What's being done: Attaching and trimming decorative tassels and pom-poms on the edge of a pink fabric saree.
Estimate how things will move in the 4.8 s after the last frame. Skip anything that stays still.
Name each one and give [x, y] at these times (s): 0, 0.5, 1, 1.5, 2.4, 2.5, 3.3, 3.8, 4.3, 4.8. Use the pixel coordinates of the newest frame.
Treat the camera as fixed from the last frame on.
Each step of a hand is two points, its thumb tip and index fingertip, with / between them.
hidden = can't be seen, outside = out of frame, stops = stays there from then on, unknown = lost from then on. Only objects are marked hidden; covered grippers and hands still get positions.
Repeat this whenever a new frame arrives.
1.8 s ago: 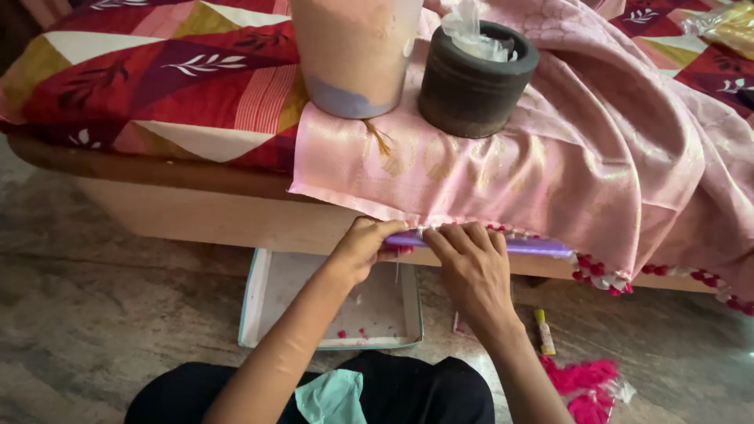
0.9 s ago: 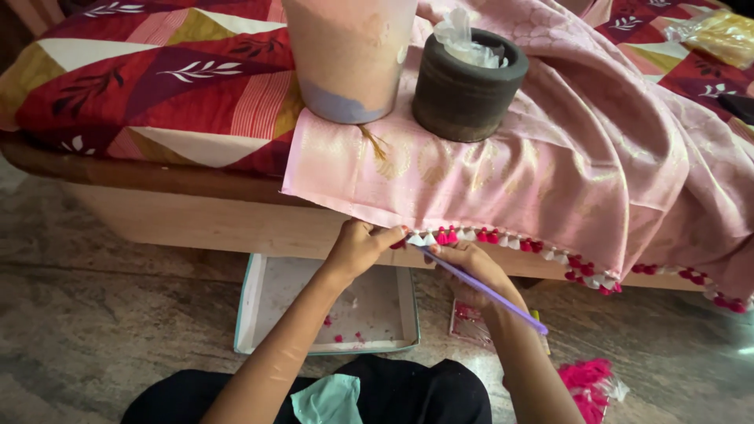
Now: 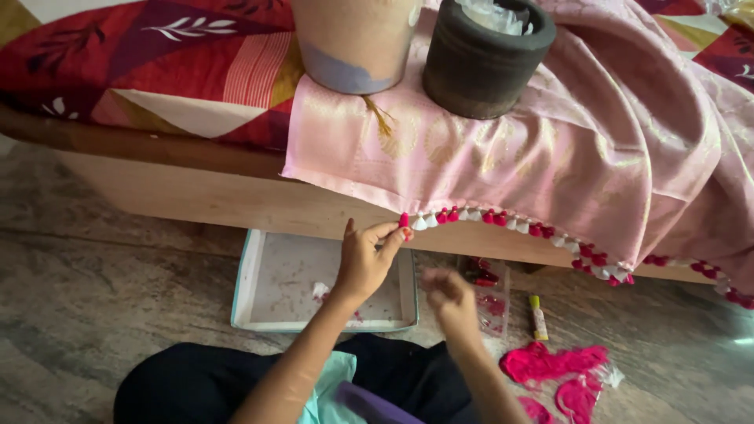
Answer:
left hand: [403, 231]/[408, 233] [398, 227]/[385, 200] [403, 224]/[410, 226] [405, 225]/[407, 233] stops
right hand: [430, 294]/[425, 275] [404, 230]/[395, 228] [403, 239]/[393, 233] [431, 195]/[426, 187] [413, 140]/[410, 130] [411, 140]/[410, 132] [431, 166]/[427, 155] [418, 145]/[417, 143] [427, 140]/[423, 143] [422, 137]/[415, 150]

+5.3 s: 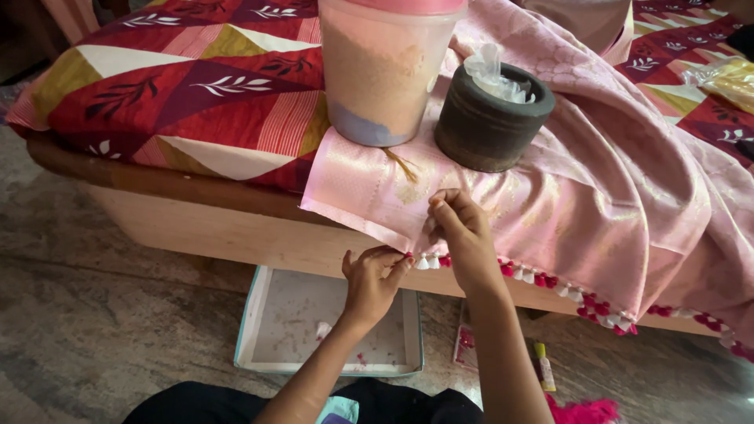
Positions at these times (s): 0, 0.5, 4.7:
right hand: [440, 201]/[434, 205] [423, 196]/[427, 179] outside

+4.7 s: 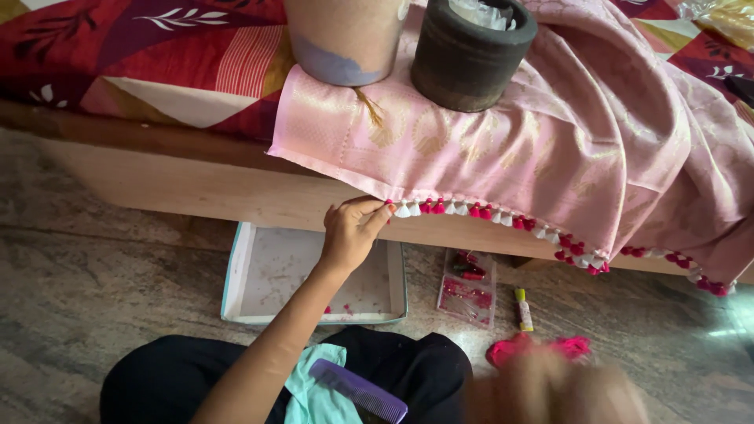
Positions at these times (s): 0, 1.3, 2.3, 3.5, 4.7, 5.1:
bright pink tassel: [390, 205] [392, 217] [379, 214] [383, 213] hidden [375, 212]
left hand: [393, 208]/[390, 215] [392, 212]/[399, 222] [381, 218]/[381, 217] [384, 217]/[390, 221] [370, 219]/[368, 215] [374, 216]/[384, 220]
right hand: [505, 418]/[497, 402] [404, 214]/[402, 209] [363, 200]/[365, 191] [389, 224]/[385, 218] [360, 201]/[358, 196] [384, 224]/[381, 213]

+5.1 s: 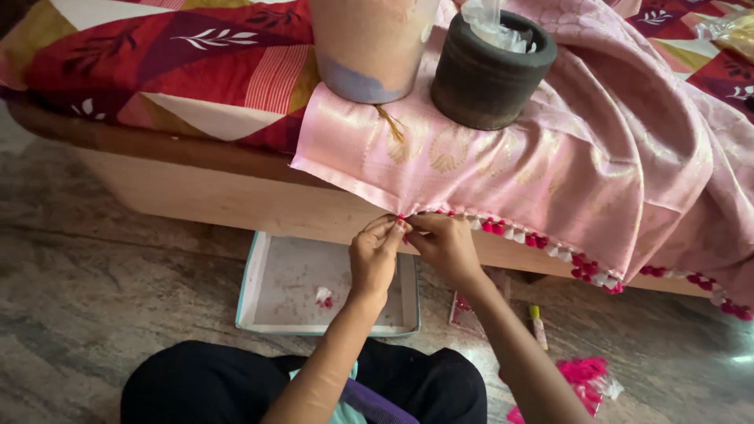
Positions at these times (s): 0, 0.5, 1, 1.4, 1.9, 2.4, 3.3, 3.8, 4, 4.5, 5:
left hand: [401, 225]/[409, 230] [400, 225]/[402, 227] [398, 225]/[398, 221] [402, 224]/[407, 228] [409, 229]/[405, 223] [407, 227]/[408, 233] [398, 223]/[402, 218] [409, 229]/[405, 225] [408, 226]/[406, 222] [407, 214]/[404, 215] [413, 218]/[414, 219]
right hand: [409, 233]/[406, 222] [426, 214]/[415, 205] [396, 210]/[387, 202] [409, 232]/[408, 221] [417, 230]/[414, 222] [419, 220]/[418, 224] [428, 223]/[422, 223] [424, 230]/[422, 227] [421, 233]/[418, 223] [424, 230]/[422, 226] [417, 232]/[417, 231]

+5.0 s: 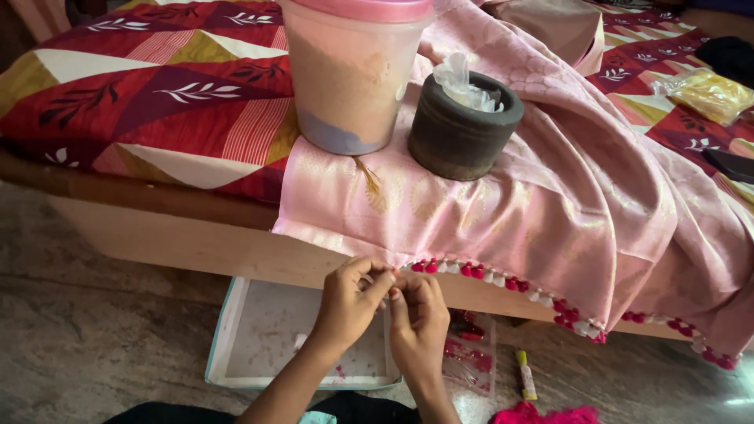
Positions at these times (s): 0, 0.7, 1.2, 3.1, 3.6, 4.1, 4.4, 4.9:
bright pink tassel: [392, 281] [391, 285] [397, 270] hidden [376, 271] [385, 269] stops
left hand: [391, 274]/[392, 274] [385, 279]/[379, 276] [391, 267]/[393, 268] [375, 271]/[363, 279] [359, 261]/[368, 273] [367, 274]/[378, 278] stops
right hand: [396, 288]/[396, 286] [401, 278]/[398, 268] [401, 282]/[399, 273] unknown

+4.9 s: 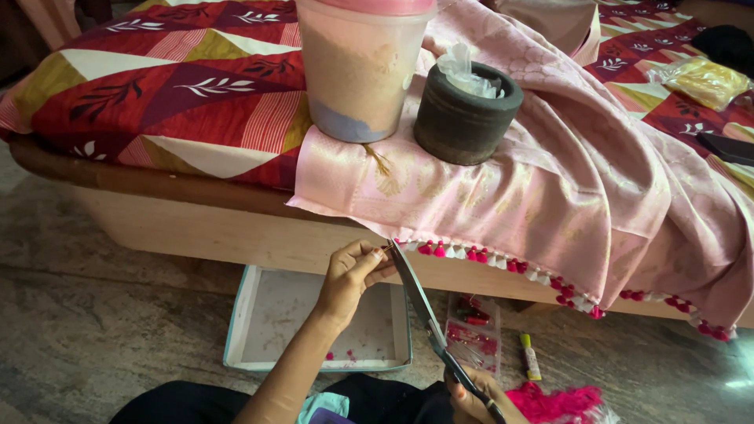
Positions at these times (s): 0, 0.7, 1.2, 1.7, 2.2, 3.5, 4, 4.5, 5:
large black-handled scissors: [438, 339] [437, 339] [462, 353] [504, 311] [493, 300] [480, 377] hidden hidden hidden
thin metal needle: hidden hidden [384, 265] [389, 280] [386, 278] hidden [373, 373] [398, 403] hidden
left hand: [378, 252]/[385, 258] [379, 256]/[382, 263] [365, 261]/[352, 244] [387, 293]/[392, 287] [383, 284]/[388, 293] [352, 285]/[357, 284] [352, 367]/[354, 372] [381, 401]/[379, 404] [393, 371]/[396, 371]
right hand: [453, 391]/[457, 393] [455, 389]/[457, 395] [466, 400]/[467, 398] [561, 369]/[555, 336] [554, 351]/[542, 312] [509, 405]/[502, 385] unknown

